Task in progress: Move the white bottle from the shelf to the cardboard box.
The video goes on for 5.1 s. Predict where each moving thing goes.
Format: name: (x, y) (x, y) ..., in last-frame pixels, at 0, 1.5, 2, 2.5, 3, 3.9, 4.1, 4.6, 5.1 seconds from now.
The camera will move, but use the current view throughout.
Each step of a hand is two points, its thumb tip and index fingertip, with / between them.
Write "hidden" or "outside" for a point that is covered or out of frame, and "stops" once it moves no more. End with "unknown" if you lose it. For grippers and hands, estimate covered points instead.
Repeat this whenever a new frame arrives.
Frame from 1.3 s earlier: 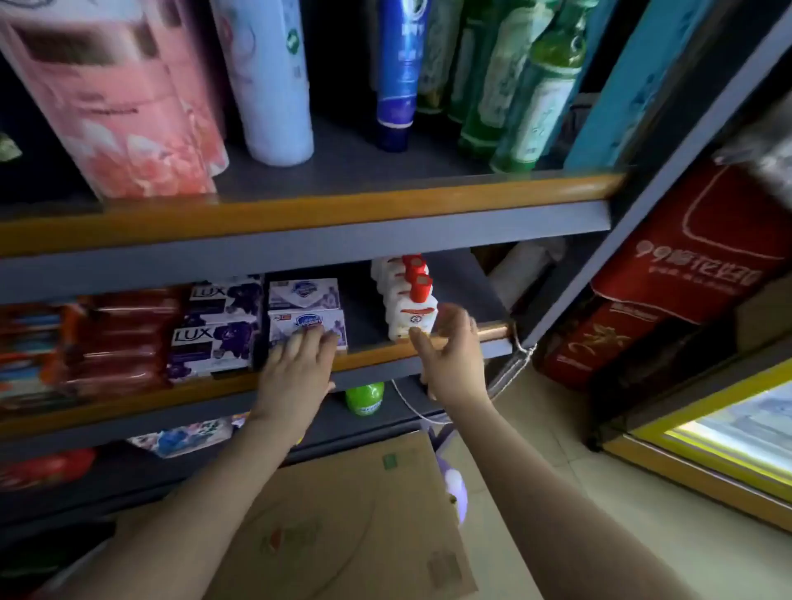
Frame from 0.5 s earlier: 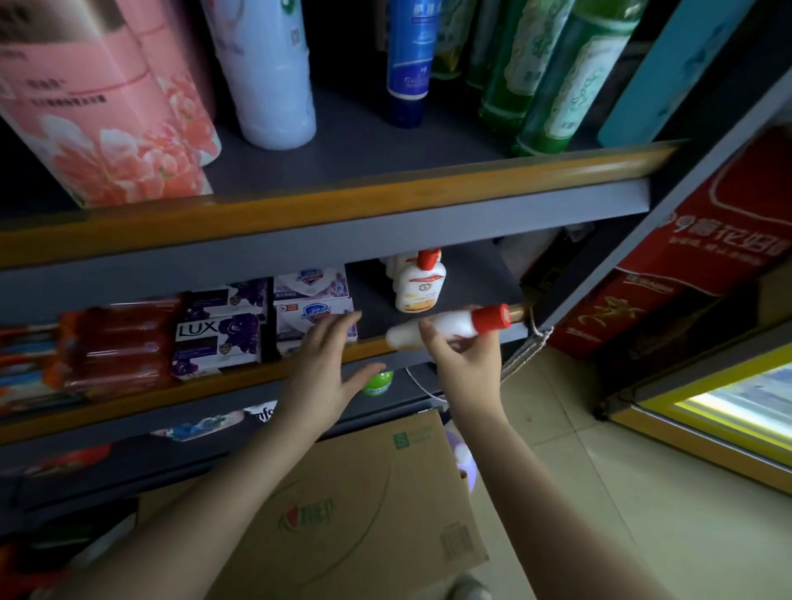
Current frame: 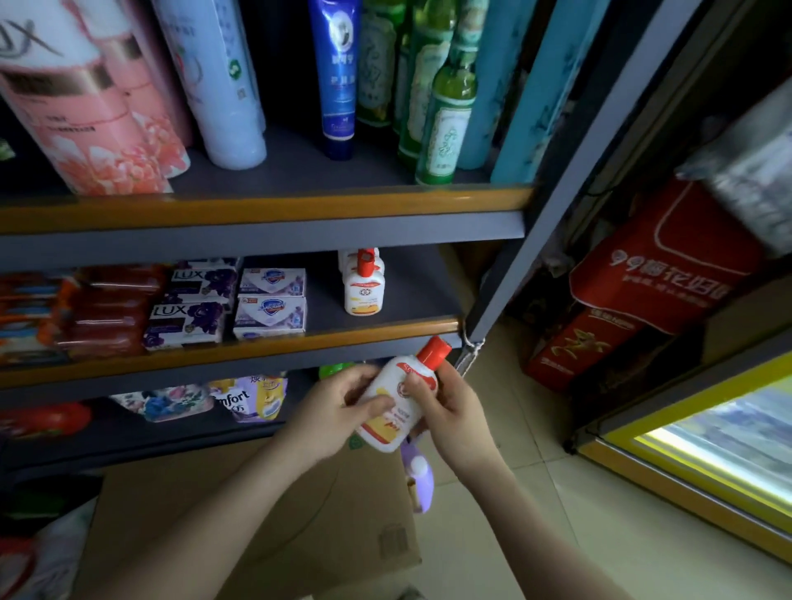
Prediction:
white bottle with red cap: (397, 400) (357, 443) (352, 451) stops
white bottle with red cap: (364, 289) (364, 289) (364, 289) (364, 289) (367, 277) (361, 381) (364, 392) (382, 419) (359, 455)
left hand: (391, 395)/(394, 374) (320, 453)/(332, 433) (292, 436)/(300, 428) (292, 373)/(286, 317) (293, 356)/(288, 306) (354, 396)/(347, 368) (349, 386)/(372, 399) (378, 412)/(388, 433) (341, 467)/(343, 445)
right hand: (407, 374)/(409, 383) (351, 446)/(353, 434) (350, 447)/(356, 441) (365, 323)/(372, 316) (344, 283)/(379, 274) (390, 346)/(378, 336) (394, 357)/(385, 346) (409, 382)/(397, 386) (376, 445)/(373, 430)

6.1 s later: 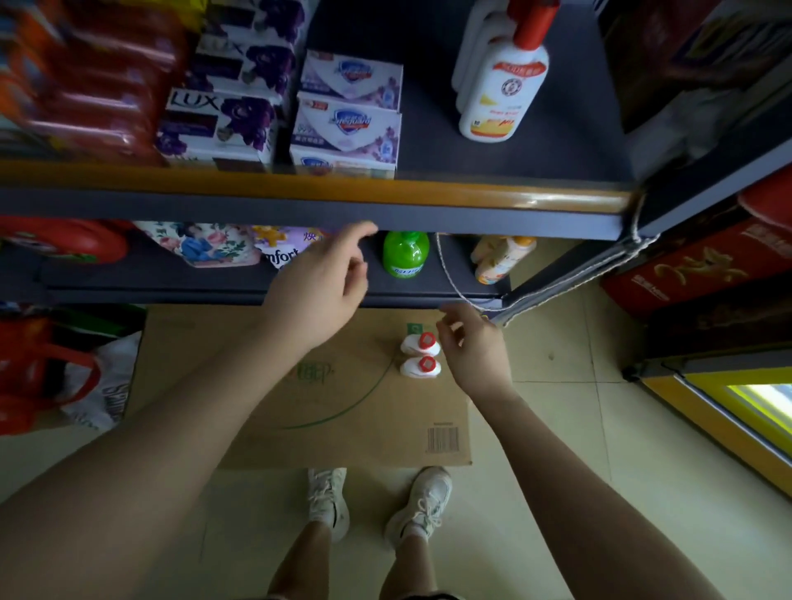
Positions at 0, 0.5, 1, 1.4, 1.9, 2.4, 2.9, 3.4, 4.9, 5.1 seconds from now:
white bottle with red cap: (504, 89) (504, 89) (513, 70) (508, 159) (524, 263) (515, 318) (459, 352) (433, 399) (431, 391) (431, 391)
white bottle with red cap: (484, 43) (484, 43) (484, 43) (484, 43) (484, 43) (484, 43) (484, 43) (484, 43) (503, 54) (499, 51)
left hand: (362, 261)/(371, 228) (361, 224)/(374, 152) (365, 224)/(374, 152) (453, 191)/(434, 120) (488, 248)/(513, 261) (527, 304)/(558, 355) (438, 340)/(448, 349) (383, 363)/(389, 358) (374, 238)/(365, 141) (379, 241)/(367, 145)
right hand: (442, 323)/(441, 311) (507, 129)/(528, 84) (471, 72)/(532, 74) (497, 127)/(507, 140) (594, 207)/(565, 222) (547, 274)/(533, 290) (499, 301)/(496, 311) (436, 403)/(435, 388) (453, 64)/(534, 30) (474, 66)/(521, 47)

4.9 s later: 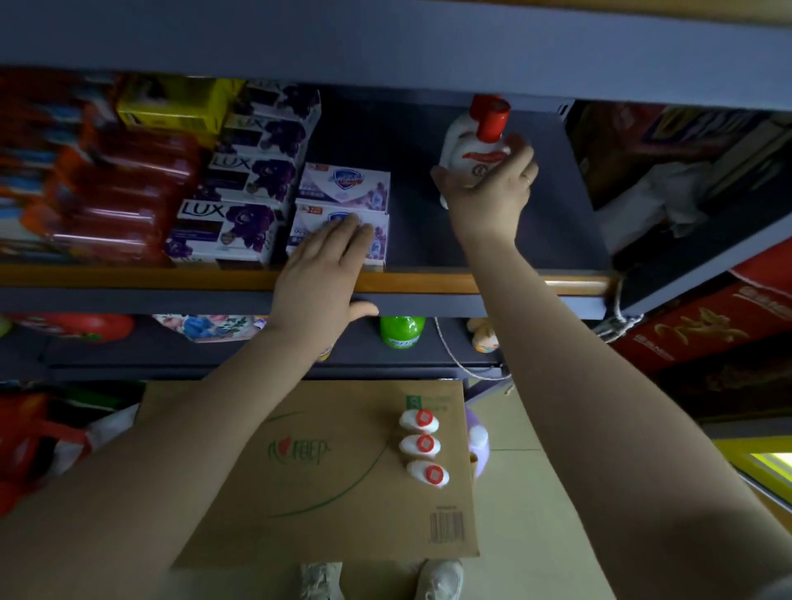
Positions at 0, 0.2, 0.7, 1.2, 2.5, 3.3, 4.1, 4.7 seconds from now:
white bottle with red cap: (478, 161) (475, 157) (467, 274) (476, 374) (430, 396) (426, 404) stops
white bottle with red cap: (462, 130) (462, 130) (462, 130) (462, 130) (462, 130) (462, 130) (455, 188) (462, 317)
left hand: (366, 322)/(356, 236) (371, 325)/(358, 239) (466, 280)/(455, 232) (459, 342)/(523, 380) (407, 415)/(420, 402) (393, 292)/(380, 216) (405, 276)/(383, 219) (435, 321)/(477, 339)
right hand: (433, 172)/(503, 143) (452, 172)/(493, 155) (491, 255)/(471, 249) (508, 304)/(516, 327) (433, 387)/(434, 385) (481, 213)/(486, 195) (437, 206)/(447, 187) (506, 264)/(484, 263)

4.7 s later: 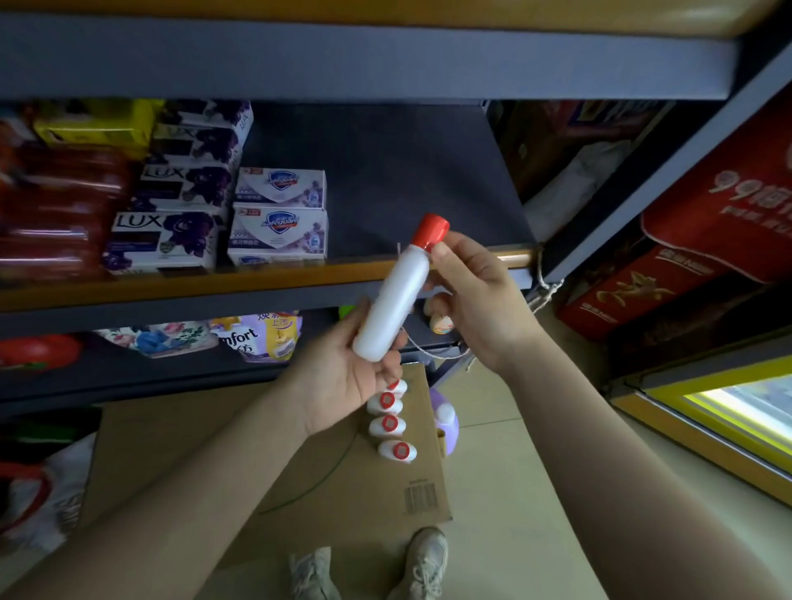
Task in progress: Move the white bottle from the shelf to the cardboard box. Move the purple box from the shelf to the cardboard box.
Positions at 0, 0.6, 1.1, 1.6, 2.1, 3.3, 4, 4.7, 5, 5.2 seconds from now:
white bottle with red cap: (395, 297) (406, 377) (413, 408) (387, 395) (398, 360) (384, 372) stops
light purple Safeguard soap box: (278, 234) (278, 234) (278, 234) (278, 234) (278, 234) (278, 234) (278, 234) (297, 230) (305, 219) (312, 261)
left hand: (374, 303)/(413, 315) (409, 344)/(443, 371) (443, 413)/(430, 388) (385, 415)/(369, 376) (336, 396)/(344, 389) (345, 399)/(353, 398) (234, 304)/(215, 238) (249, 244)/(238, 200) (245, 229)/(235, 194) (252, 262)/(238, 216)
right hand: (430, 246)/(411, 246) (430, 315)/(437, 302) (432, 351)/(422, 342) (396, 388)/(389, 367) (404, 351)/(399, 340) (388, 354)/(399, 364) (262, 278)/(263, 224) (327, 229)/(348, 249) (322, 226)/(349, 222) (326, 279)/(342, 237)

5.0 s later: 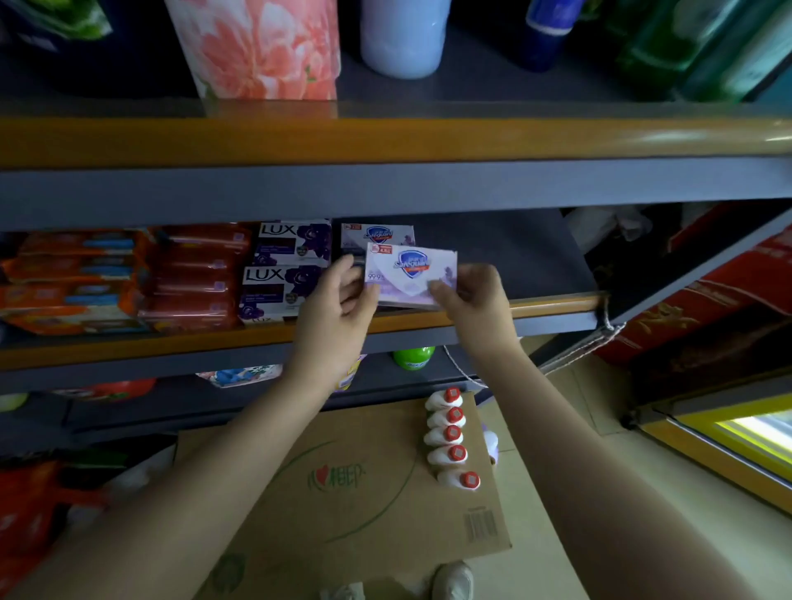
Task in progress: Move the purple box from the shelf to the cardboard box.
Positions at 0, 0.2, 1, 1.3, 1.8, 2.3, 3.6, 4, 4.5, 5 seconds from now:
light purple Safeguard soap box: (411, 273) (427, 314) (522, 403) (567, 431) (553, 461) (398, 451) (396, 426) stops
light purple Safeguard soap box: (376, 235) (376, 235) (376, 235) (376, 235) (376, 235) (376, 235) (376, 250) (370, 249) (348, 309) (382, 385)
left hand: (373, 287)/(359, 255) (388, 318)/(381, 280) (488, 390)/(494, 400) (546, 443)/(521, 389) (528, 499)/(483, 425) (394, 483)/(363, 427) (320, 356)/(309, 309) (303, 347)/(296, 306) (342, 321)/(324, 275) (359, 408)/(351, 365)
right hand: (431, 281)/(449, 276) (445, 330)/(452, 292) (555, 416)/(554, 367) (667, 436)/(571, 379) (577, 488)/(592, 446) (471, 441)/(463, 424) (391, 272)/(391, 254) (369, 271)/(383, 220) (344, 349)/(355, 292) (397, 413)/(435, 321)

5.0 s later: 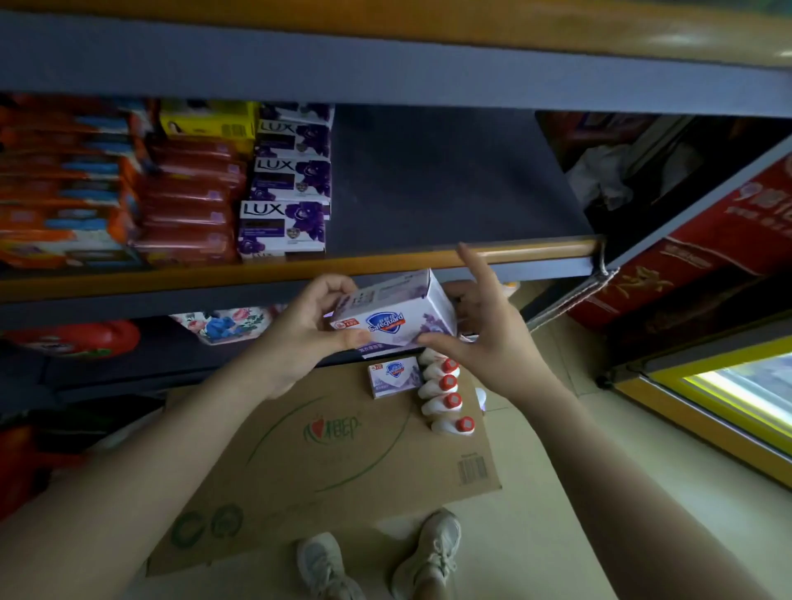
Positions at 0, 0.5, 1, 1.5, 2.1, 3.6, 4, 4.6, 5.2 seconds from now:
light purple Safeguard soap box: (394, 314) (424, 327) (393, 396) (395, 383) (397, 372) stops
purple and white LUX soap box: (282, 228) (282, 228) (282, 228) (282, 228) (282, 228) (337, 202) (335, 288) (400, 326) (397, 405)
left hand: (368, 339)/(361, 295) (382, 331)/(392, 321) (375, 393)/(370, 390) (377, 379)/(379, 393) (367, 375)/(366, 353) (257, 235)/(261, 216) (318, 257)/(323, 277) (388, 356)/(382, 308) (391, 409)/(372, 401)
right hand: (412, 336)/(447, 249) (440, 367)/(452, 303) (441, 365)/(440, 386) (449, 361)/(446, 368) (420, 303)/(408, 306) (352, 234)/(353, 187) (360, 316)/(350, 238) (450, 345)/(441, 304) (428, 383)/(423, 367)

